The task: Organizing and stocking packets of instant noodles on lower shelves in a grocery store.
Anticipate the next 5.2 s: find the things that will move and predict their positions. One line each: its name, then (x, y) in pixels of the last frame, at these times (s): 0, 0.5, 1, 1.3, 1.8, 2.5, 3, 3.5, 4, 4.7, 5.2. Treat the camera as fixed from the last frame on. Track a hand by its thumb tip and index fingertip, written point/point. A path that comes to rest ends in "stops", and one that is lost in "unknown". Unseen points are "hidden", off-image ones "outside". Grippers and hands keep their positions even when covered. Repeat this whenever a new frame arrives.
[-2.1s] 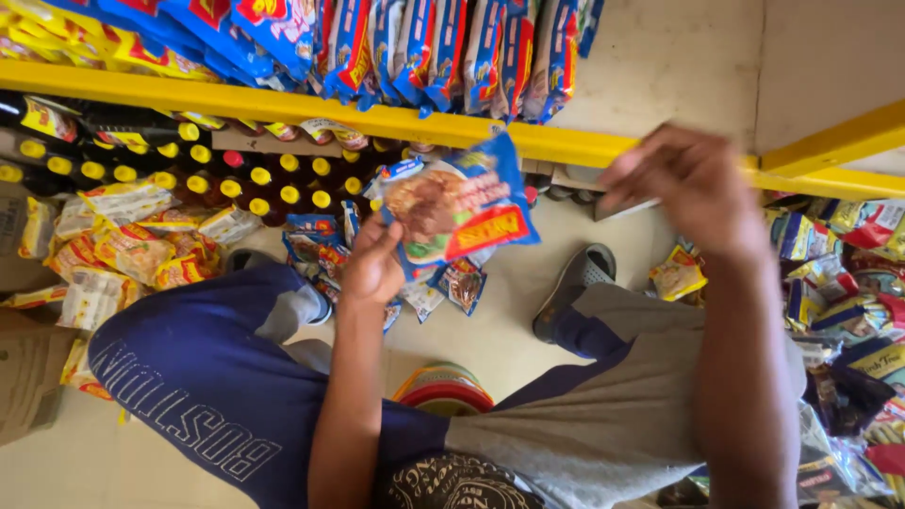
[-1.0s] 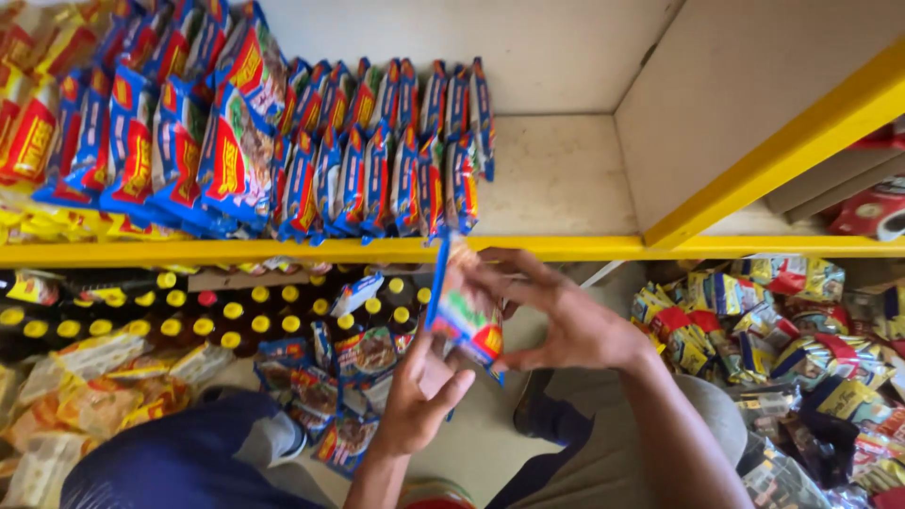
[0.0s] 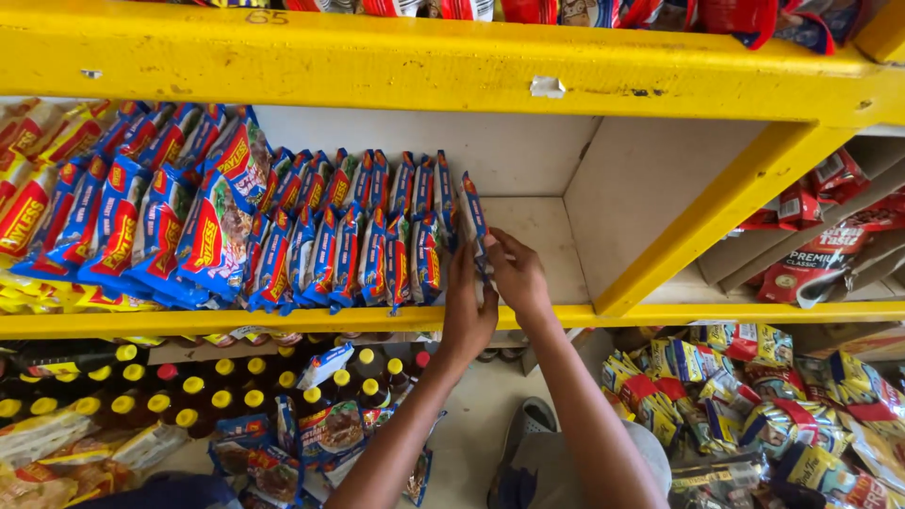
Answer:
blue instant noodle packet: (475, 219) (458, 197) (448, 234) stops
blue instant noodle packet: (327, 366) (327, 366) (327, 366) (327, 366) (327, 366) (327, 366) (327, 366) (298, 409) (308, 417) (333, 376) (339, 377)
left hand: (489, 287)/(468, 240) (485, 282)/(453, 239) (483, 346)/(469, 297) (401, 491)/(410, 457) (313, 489)/(313, 456) (310, 494)/(299, 480) (290, 478)/(293, 469) (279, 479)/(283, 474) (295, 443)/(274, 411) (288, 387)/(289, 367) (303, 381)/(295, 376)
right hand: (489, 239)/(485, 230) (469, 243)/(470, 220) (460, 271)/(470, 241) (423, 352)/(424, 357) (404, 448)/(399, 419) (347, 436)/(343, 415) (320, 421)/(308, 412) (314, 413)/(313, 406) (333, 405)/(327, 401) (380, 384)/(381, 383) (388, 374)/(388, 380)

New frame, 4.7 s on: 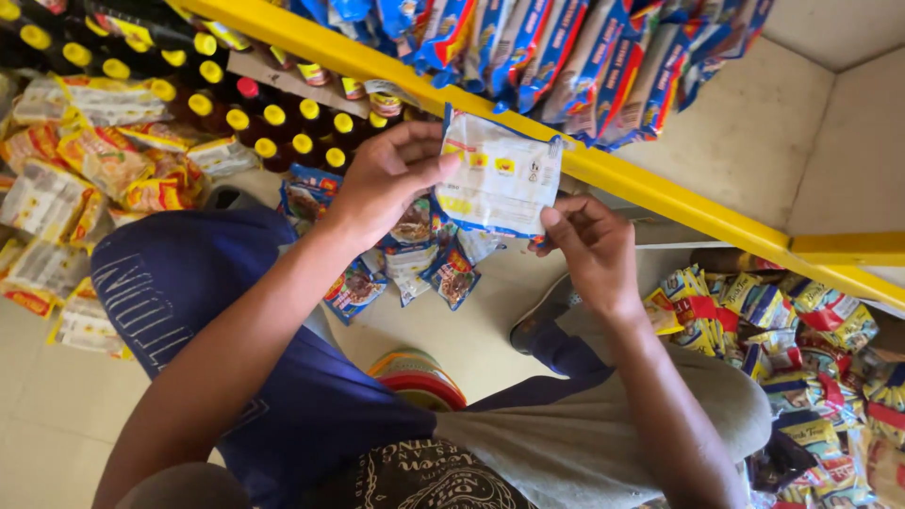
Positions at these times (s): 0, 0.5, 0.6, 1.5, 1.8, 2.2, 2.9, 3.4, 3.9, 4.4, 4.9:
blue instant noodle packet: (498, 175) (509, 183) (512, 188) (511, 218) (511, 210) (513, 217) (497, 200) (537, 217) (550, 259) (565, 256) (667, 211)
left hand: (449, 167)/(452, 137) (467, 168)/(456, 153) (472, 172)/(458, 154) (451, 248)/(459, 199) (441, 228)/(455, 186) (459, 174)/(470, 187) (421, 134)/(443, 134) (434, 144)/(455, 135) (487, 233)/(499, 200) (492, 212)/(491, 216) (507, 213)/(516, 161)
right hand: (549, 215)/(545, 212) (574, 213)/(567, 218) (577, 213)/(569, 217) (583, 204)/(577, 223) (578, 201)/(573, 212) (588, 205)/(580, 214) (595, 221)/(599, 182) (550, 262)/(567, 216) (543, 279)/(569, 232) (584, 257)/(603, 213) (669, 239)/(671, 187)

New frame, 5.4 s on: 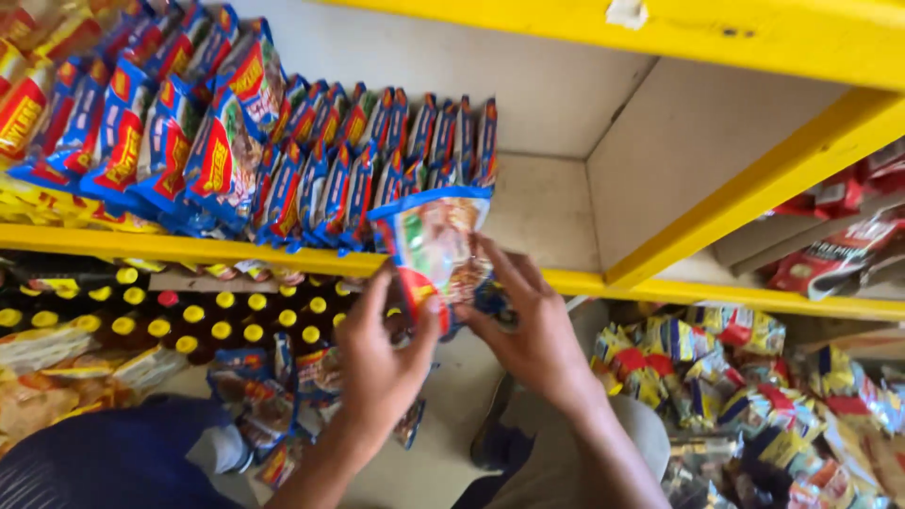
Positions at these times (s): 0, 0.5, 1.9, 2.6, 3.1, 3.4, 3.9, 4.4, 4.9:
blue instant noodle packet: (436, 254) (491, 234) (453, 230) stops
left hand: (435, 301)/(412, 266) (532, 279)/(491, 236) (485, 336)/(470, 290) (460, 242)/(460, 197) (456, 243)/(450, 189) (460, 247)/(453, 192) (366, 349)/(364, 333) (301, 389)/(297, 390) (235, 402)/(208, 396)
right hand: (456, 318)/(478, 234) (505, 273)/(500, 216) (474, 254)/(476, 196) (477, 164)/(490, 135) (472, 153)/(467, 139) (468, 148)/(464, 134) (501, 179)/(495, 208) (376, 336)/(377, 334) (343, 369)/(344, 362)

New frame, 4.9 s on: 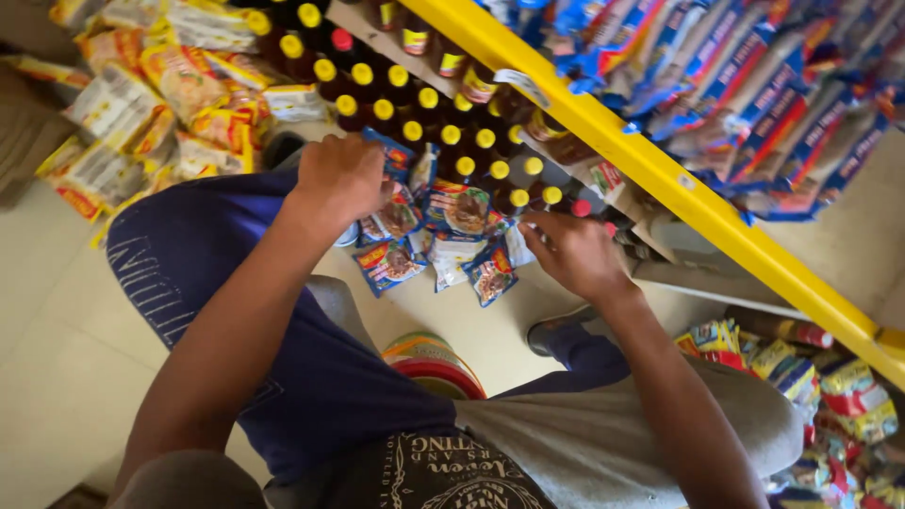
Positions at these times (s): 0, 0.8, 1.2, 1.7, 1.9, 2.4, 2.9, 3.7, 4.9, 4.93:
blue instant noodle packet: (393, 158) (378, 168) (383, 175) (389, 199) (408, 187) (477, 185) (554, 202) (619, 285) outside outside
left hand: (396, 191)/(373, 167) (354, 175)/(353, 171) (349, 176)/(350, 177) (374, 176)/(351, 156) (394, 153)/(383, 152) (455, 143)/(454, 143) (530, 173)/(542, 157) (588, 251)/(590, 223) outside (901, 371)/outside
right hand: (523, 231)/(527, 224) (397, 196)/(389, 176) (408, 199)/(402, 183) (445, 188)/(433, 180) (464, 185)/(448, 175) (521, 195)/(522, 181) (583, 232)/(576, 224) (656, 338)/(646, 330) (857, 316)/outside (860, 312)/outside

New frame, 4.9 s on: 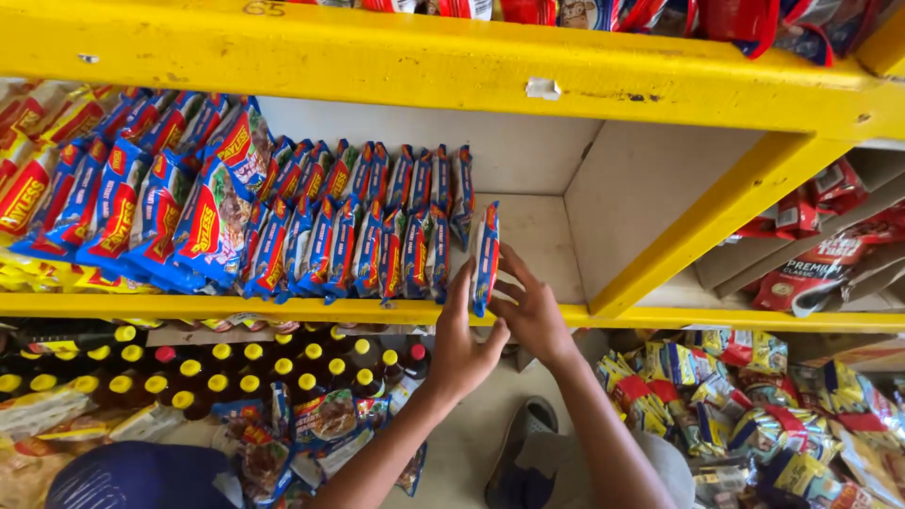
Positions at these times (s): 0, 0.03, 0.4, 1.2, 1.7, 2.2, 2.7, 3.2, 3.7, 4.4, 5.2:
blue instant noodle packet: (485, 259) (485, 257) (476, 252) (465, 248) (474, 262) stops
blue instant noodle packet: (281, 410) (281, 410) (281, 410) (281, 410) (281, 410) hidden hidden hidden hidden (285, 434) (324, 407)
left hand: (503, 320)/(473, 257) (501, 317)/(473, 255) (498, 302)/(463, 250) (493, 416)/(481, 347) (401, 455)/(402, 415) (323, 443)/(329, 423) (290, 421)/(279, 426) (267, 422)/(244, 420) (278, 452)/(278, 446) (277, 457)/(278, 454) (284, 411)/(286, 408)
right hand: (491, 307)/(500, 244) (491, 304)/(500, 241) (484, 298)/(483, 238) (473, 291)/(477, 233) (511, 286)/(506, 237) (523, 267)/(512, 267) (415, 322)/(421, 327) (305, 362)/(309, 364) (303, 456)/(304, 445) (293, 444)/(297, 435) (354, 388)/(352, 388)

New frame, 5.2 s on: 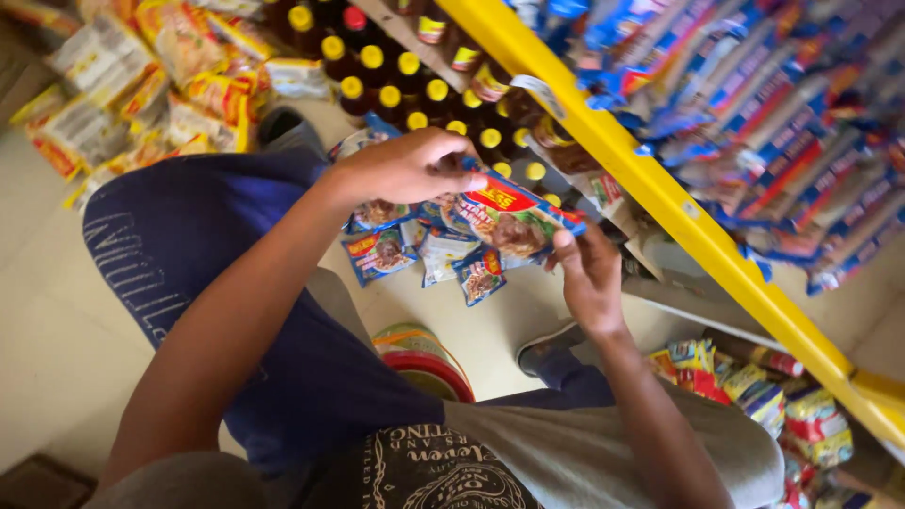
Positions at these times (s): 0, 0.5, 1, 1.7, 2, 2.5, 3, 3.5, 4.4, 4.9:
blue instant noodle packet: (515, 216) (602, 249) (651, 267) (709, 320) (780, 352) (888, 431) outside outside outside outside
left hand: (479, 191)/(473, 179) (581, 168)/(564, 174) (612, 159)/(576, 179) (618, 159)/(583, 187) (642, 268)/(673, 218) (666, 346)/(705, 276) outside outside outside (895, 356)/outside
right hand: (565, 230)/(553, 219) (637, 270)/(610, 265) (627, 304)/(618, 290) (688, 349)/(685, 331) (758, 346)/(756, 344) (813, 394)/(810, 391) outside outside outside outside

